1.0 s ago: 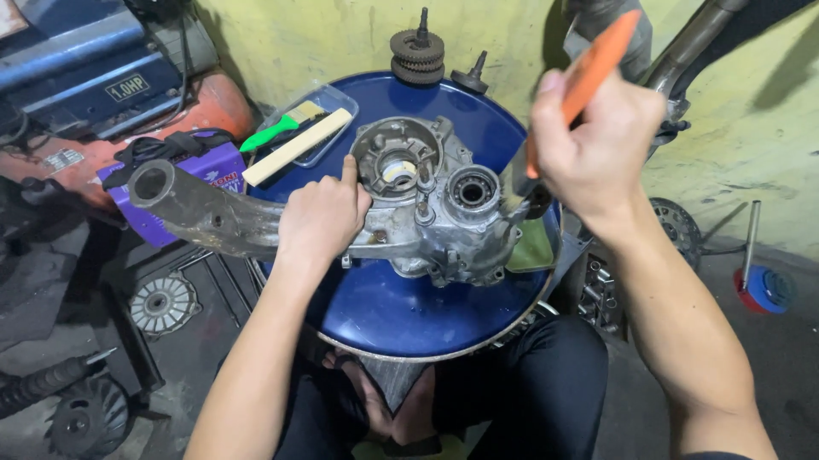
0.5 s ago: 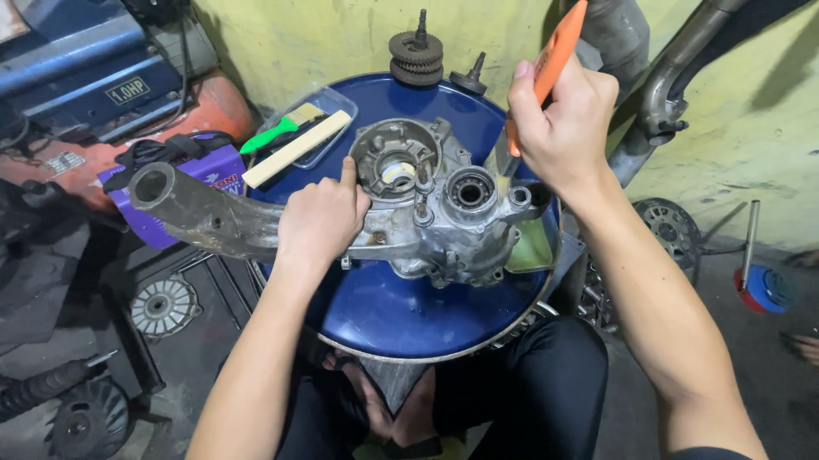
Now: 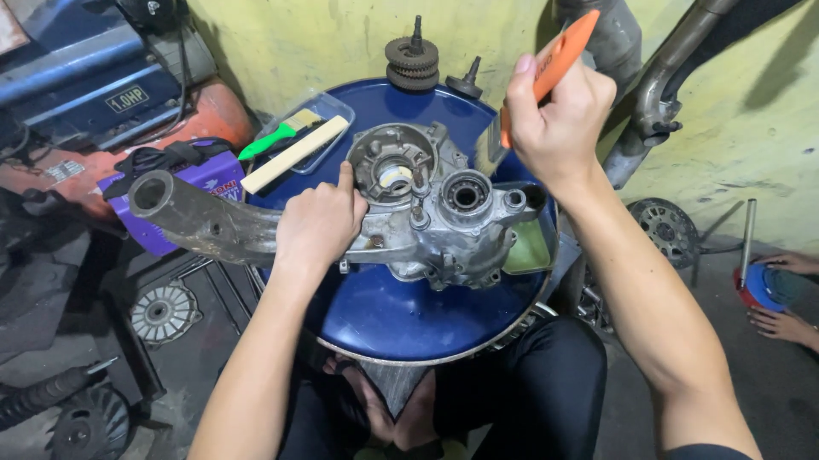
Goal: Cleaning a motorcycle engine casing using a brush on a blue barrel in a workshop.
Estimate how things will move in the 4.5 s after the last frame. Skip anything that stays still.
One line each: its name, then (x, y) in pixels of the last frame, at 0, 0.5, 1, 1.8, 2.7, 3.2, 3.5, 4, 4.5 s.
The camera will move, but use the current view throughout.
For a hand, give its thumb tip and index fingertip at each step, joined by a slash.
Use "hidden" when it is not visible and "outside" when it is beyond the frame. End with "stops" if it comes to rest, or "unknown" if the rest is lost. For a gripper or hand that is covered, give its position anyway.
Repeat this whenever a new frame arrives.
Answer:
orange-handled paintbrush: (529, 97) (546, 144) (527, 114) (521, 139) (540, 145) (531, 130) (532, 126) (533, 140) (576, 135)
right hand: (528, 57)/(530, 84) (537, 105)/(545, 145) (515, 83)/(528, 110) (506, 107)/(528, 136) (532, 106)/(538, 144) (522, 95)/(532, 125) (527, 88)/(536, 121) (521, 102)/(530, 136) (568, 95)/(559, 128)

